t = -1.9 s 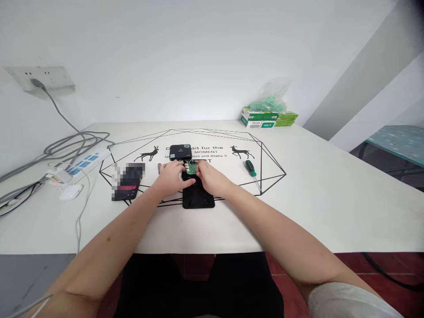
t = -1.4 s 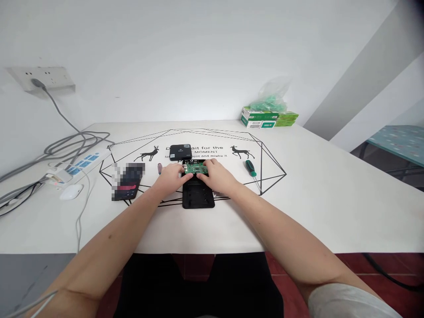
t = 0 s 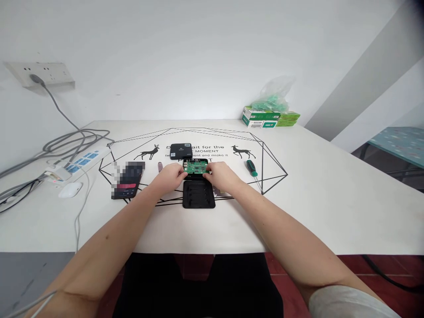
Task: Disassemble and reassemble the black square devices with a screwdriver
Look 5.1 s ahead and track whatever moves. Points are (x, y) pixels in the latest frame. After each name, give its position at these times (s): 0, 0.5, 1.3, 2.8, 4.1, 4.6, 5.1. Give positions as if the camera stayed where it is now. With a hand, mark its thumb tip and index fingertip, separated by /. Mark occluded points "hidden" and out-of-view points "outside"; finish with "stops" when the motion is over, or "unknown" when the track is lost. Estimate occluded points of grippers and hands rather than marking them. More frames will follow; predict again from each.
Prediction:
silver metal plate with yellow pad: (222, 193) (222, 193) (222, 193) (224, 191) (201, 189) stops
left hand: (185, 172)/(181, 177) (186, 173)/(178, 178) (186, 175)/(186, 176) (187, 175)/(188, 174) (193, 198)/(194, 175) (192, 202)/(193, 189) (192, 200)/(193, 189)
right hand: (205, 173)/(206, 175) (205, 173)/(207, 175) (206, 175)/(207, 174) (215, 187)/(219, 180) (204, 198)/(202, 186) (199, 202)/(204, 192) (202, 202)/(205, 193)

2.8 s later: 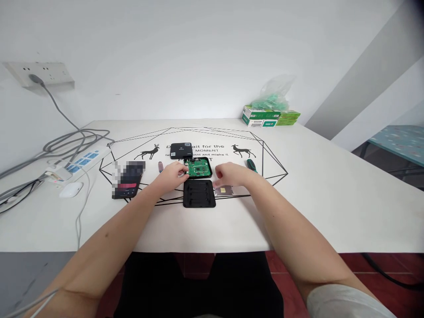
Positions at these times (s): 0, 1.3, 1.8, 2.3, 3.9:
silver metal plate with yellow pad: (225, 190) (202, 188) (201, 190) stops
left hand: (187, 174)/(188, 173) (193, 197)/(195, 174) (192, 201)/(193, 188) (192, 199)/(193, 189) (167, 166)/(173, 162)
right hand: (215, 187)/(220, 180) (204, 197)/(203, 185) (199, 201)/(204, 191) (203, 201)/(205, 192) (246, 168)/(250, 161)

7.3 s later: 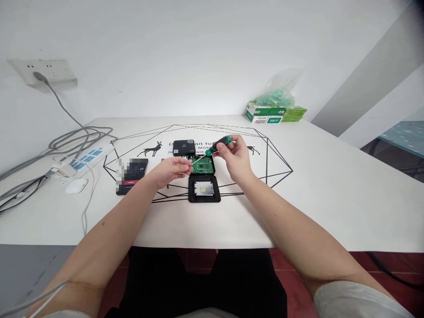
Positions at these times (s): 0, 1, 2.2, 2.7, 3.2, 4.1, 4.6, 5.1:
green and black screwdriver: (213, 149) (202, 162) (205, 161) (203, 160) (206, 160) (204, 160) (207, 161) (204, 160)
left hand: (192, 168)/(190, 165) (195, 182)/(198, 183) (192, 179)/(195, 168) (199, 192)/(196, 165) stops
right hand: (218, 143)/(224, 141) (201, 163)/(200, 146) (199, 165)/(208, 150) (207, 157)/(203, 144) (203, 160)/(211, 150) (211, 152)/(209, 147) (206, 155)/(214, 149) (210, 153)/(205, 146)

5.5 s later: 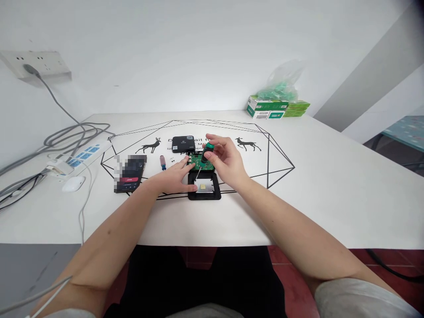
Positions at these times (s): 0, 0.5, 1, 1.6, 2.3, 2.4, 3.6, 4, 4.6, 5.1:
right hand: (205, 153)/(209, 145) (206, 153)/(205, 148) (207, 157)/(202, 139) (209, 154)/(199, 145) (202, 157)/(205, 144) (203, 157)/(207, 142) (206, 156)/(211, 147) stops

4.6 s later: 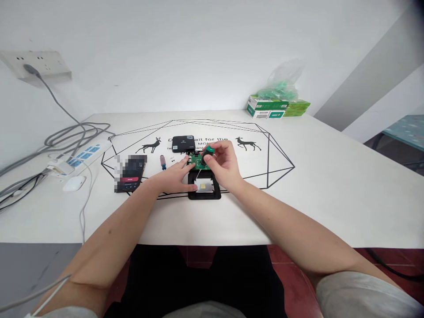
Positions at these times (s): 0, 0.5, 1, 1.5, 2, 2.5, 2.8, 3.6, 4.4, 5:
green and black screwdriver: (206, 156) (208, 156) (211, 152) (195, 158) (194, 160) (194, 159) (201, 151) (217, 145) (217, 145) (202, 160)
left hand: (199, 189)/(194, 161) (198, 188)/(195, 161) (200, 188)/(195, 163) (198, 188)/(194, 162) (198, 187)/(197, 163) (198, 186)/(197, 163) (197, 178)/(193, 162) (191, 167)/(194, 163) (193, 160)/(191, 167) (201, 189)/(197, 192)
right hand: (205, 156)/(211, 149) (202, 157)/(212, 146) (214, 143)/(219, 135) (198, 162)/(199, 155) (196, 163)/(195, 157) (196, 162)/(195, 156) (206, 149)/(210, 145) (226, 135)/(230, 133) (226, 136)/(229, 131) (206, 159)/(198, 140)

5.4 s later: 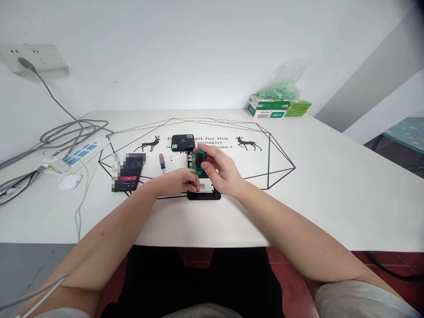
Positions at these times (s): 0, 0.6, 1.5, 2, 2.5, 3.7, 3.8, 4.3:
left hand: (197, 190)/(197, 193) (193, 191)/(194, 192) (194, 185)/(202, 169) unknown
right hand: (204, 163)/(194, 145) (202, 167)/(192, 151) (206, 159)/(201, 151) (205, 162)/(210, 153) (201, 163)/(200, 152) (207, 163)/(195, 153) (207, 163)/(192, 153) (209, 159)/(197, 150)

